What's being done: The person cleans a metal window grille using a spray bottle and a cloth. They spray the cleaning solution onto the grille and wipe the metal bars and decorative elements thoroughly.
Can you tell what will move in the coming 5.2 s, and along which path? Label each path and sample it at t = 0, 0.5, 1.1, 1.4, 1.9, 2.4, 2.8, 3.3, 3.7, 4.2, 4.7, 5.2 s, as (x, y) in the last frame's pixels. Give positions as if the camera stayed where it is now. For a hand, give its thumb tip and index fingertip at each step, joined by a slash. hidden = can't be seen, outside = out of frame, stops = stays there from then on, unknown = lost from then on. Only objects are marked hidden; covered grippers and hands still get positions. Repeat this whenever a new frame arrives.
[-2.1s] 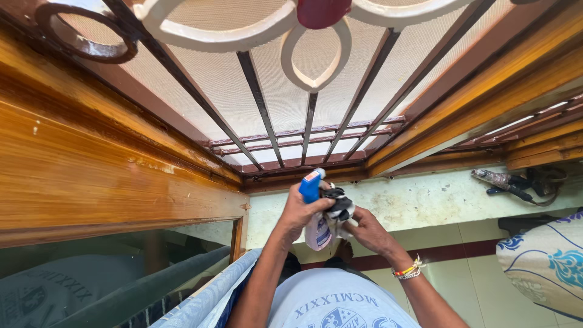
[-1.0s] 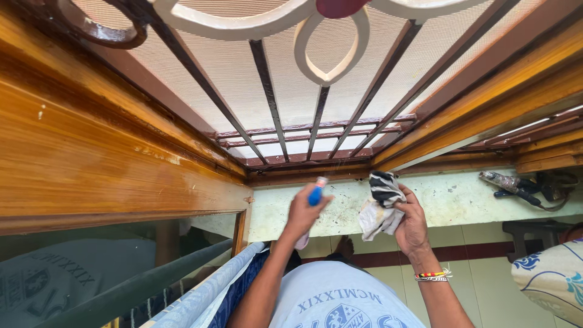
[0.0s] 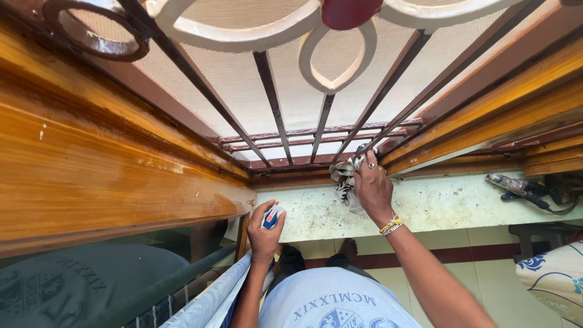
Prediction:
spray bottle with blue nozzle: (272, 218) (273, 226) (261, 225) stops
black and white cloth: (347, 178) (351, 185) (354, 169) (348, 165) (349, 182) (339, 185) (328, 169) (315, 166) (305, 185) (294, 170) (278, 179) (268, 168)
left hand: (283, 215)/(274, 202) (288, 224)/(273, 207) (323, 191)/(318, 161) (320, 188)/(313, 155) (322, 192)/(315, 159) (318, 191)/(312, 167) (314, 195)/(308, 175) (281, 221)/(272, 203) (265, 215)/(258, 199) (279, 203)/(263, 182) (270, 185)/(248, 169) (262, 179)/(251, 165)
right hand: (355, 171)/(363, 165) (364, 174)/(367, 175) (336, 177)/(340, 156) (348, 171)/(349, 156) (366, 188)/(361, 179) (353, 193)/(353, 186) (326, 182)/(322, 166) (318, 169)/(324, 160) (319, 187)/(316, 183) (299, 185)/(293, 171) (290, 186)/(286, 178) (273, 179)/(267, 159)

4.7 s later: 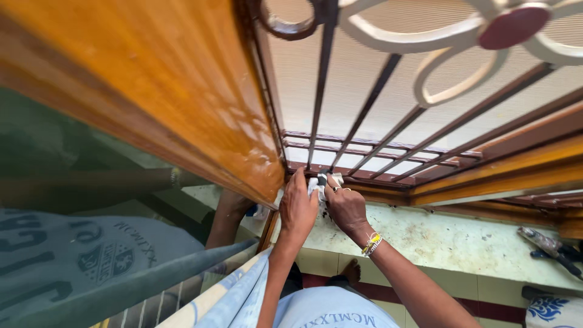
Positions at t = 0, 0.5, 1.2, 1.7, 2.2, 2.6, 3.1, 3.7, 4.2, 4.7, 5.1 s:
black and white cloth: (322, 185) (314, 173) (310, 176) (297, 172) (383, 208) (376, 208) (371, 210) (346, 192) (313, 181) (350, 199) (373, 205)
left hand: (317, 189)/(301, 168) (312, 181)/(305, 166) (300, 194)/(300, 185) (304, 192)/(303, 184) (324, 196)/(326, 187) (329, 202)/(331, 192) (331, 204)/(334, 194) (322, 203)/(324, 193) (323, 204)/(325, 196) (339, 209)/(341, 200) (351, 208)/(353, 200)
right hand: (331, 194)/(329, 186) (316, 184)/(315, 165) (315, 185)/(313, 170) (303, 188)/(298, 171) (399, 208)/(404, 206) (380, 199)/(393, 195) (375, 200)/(386, 198) (324, 198)/(326, 178) (313, 189)/(306, 176) (363, 206)/(363, 187) (383, 204)/(397, 213)

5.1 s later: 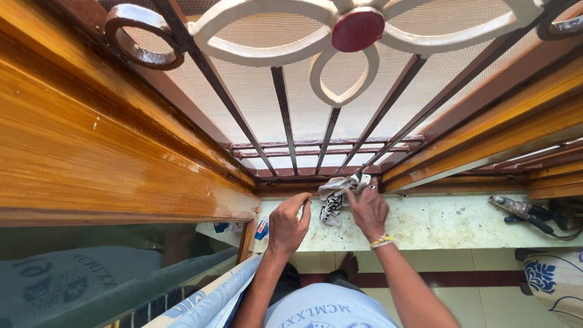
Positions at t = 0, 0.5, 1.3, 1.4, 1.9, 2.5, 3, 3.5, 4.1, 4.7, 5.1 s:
black and white cloth: (340, 194) (347, 197) (305, 180) (298, 179) (272, 184) (312, 184) (322, 183) (363, 195) (366, 182) (275, 187) (266, 180)
left hand: (308, 204)/(308, 196) (309, 201)/(310, 193) (286, 201)/(285, 192) (283, 200)/(281, 191) (278, 199)/(277, 189) (282, 200)/(281, 191) (280, 202)/(280, 194) (295, 203)/(296, 194) (295, 212)/(292, 202) (271, 226)/(266, 213) (269, 224)/(264, 211)
right hand: (349, 192)/(364, 197) (362, 197)/(358, 198) (309, 176)/(299, 181) (299, 178)/(290, 183) (285, 189)/(285, 190) (297, 198)/(301, 187) (315, 201)/(323, 195) (328, 191)/(341, 189) (342, 191)/(352, 192) (271, 207)/(262, 186) (266, 198)/(268, 190)

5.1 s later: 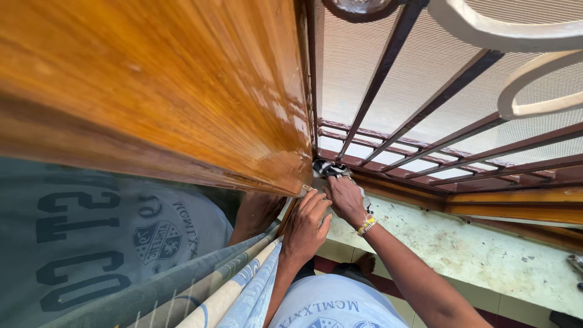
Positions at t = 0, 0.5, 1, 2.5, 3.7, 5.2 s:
black and white cloth: (332, 171) (335, 177) (419, 221) outside (535, 232) outside
left hand: (328, 217)/(328, 202) (330, 215)/(329, 197) (341, 215)/(342, 199) (456, 240)/(463, 207) (513, 245)/(536, 223) unknown
right hand: (325, 189)/(329, 181) (338, 194)/(333, 189) (409, 229)/(416, 224) (575, 234)/outside (534, 249)/(528, 224) outside

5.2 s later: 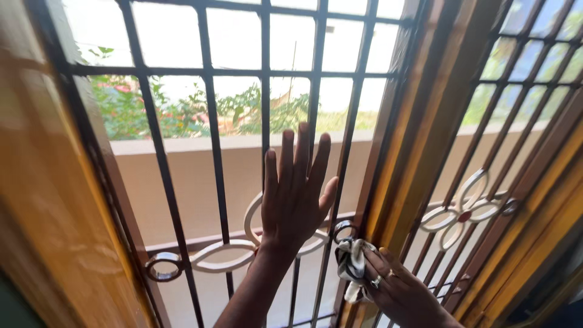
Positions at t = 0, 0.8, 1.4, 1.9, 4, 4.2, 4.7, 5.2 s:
black and white cloth: (353, 267) (364, 105) outside outside hidden (96, 205) hidden hidden
left hand: (336, 178)/(324, 135) (316, 64)/outside (338, 2)/outside outside (174, 150)/(146, 124) (180, 242)/(141, 207) (194, 292)/(176, 260) (177, 295)/(180, 267)
right hand: (360, 274)/(359, 253) (375, 109)/(367, 90) outside outside (142, 265)/(140, 248) (150, 317)/(149, 300) outside outside

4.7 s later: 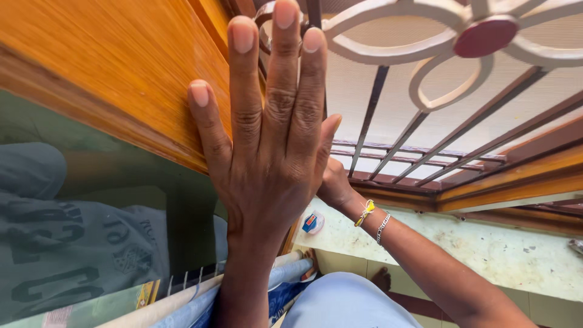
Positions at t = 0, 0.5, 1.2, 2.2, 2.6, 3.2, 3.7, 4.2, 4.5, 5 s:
black and white cloth: hidden hidden (416, 205) (453, 221) (420, 193) (446, 172) (419, 181) (444, 177) (399, 182) (417, 168)
left hand: (328, 109)/(306, 40) (302, 103)/(312, 57) (335, 110)/(337, 85) (437, 214)/(446, 203) (411, 204)/(409, 202) (437, 175)/(439, 185) (419, 184)/(419, 190) (435, 180)/(435, 183) (394, 185)/(395, 185) (408, 169)/(407, 182)
right hand: (302, 172)/(305, 169) (313, 185)/(313, 176) (417, 211)/(416, 209) (458, 224)/(470, 211) (428, 197)/(429, 192) (452, 178)/(454, 174) (419, 185)/(421, 180) (448, 183)/(446, 179) (405, 189)/(407, 182) (419, 174)/(418, 171)

